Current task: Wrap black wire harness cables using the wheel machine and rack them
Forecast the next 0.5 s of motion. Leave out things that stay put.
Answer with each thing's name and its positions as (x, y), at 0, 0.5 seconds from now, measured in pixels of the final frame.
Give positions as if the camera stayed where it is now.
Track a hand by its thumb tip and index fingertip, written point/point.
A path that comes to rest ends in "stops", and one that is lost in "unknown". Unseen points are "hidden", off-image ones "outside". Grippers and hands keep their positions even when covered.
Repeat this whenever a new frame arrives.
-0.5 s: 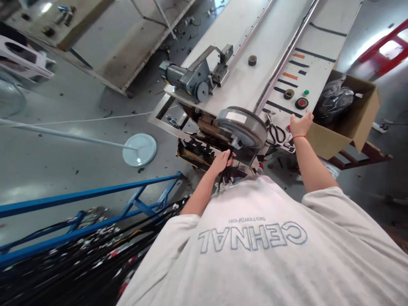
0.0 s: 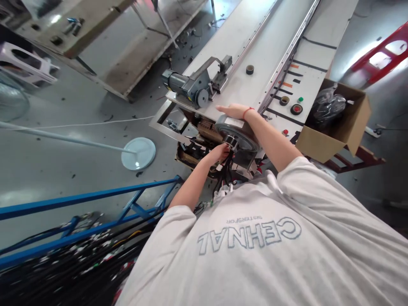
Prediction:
black wire harness cable: (228, 160) (211, 155)
left hand: (230, 143)/(233, 150) (225, 141)/(221, 141)
right hand: (213, 107)/(221, 114) (269, 147)/(272, 146)

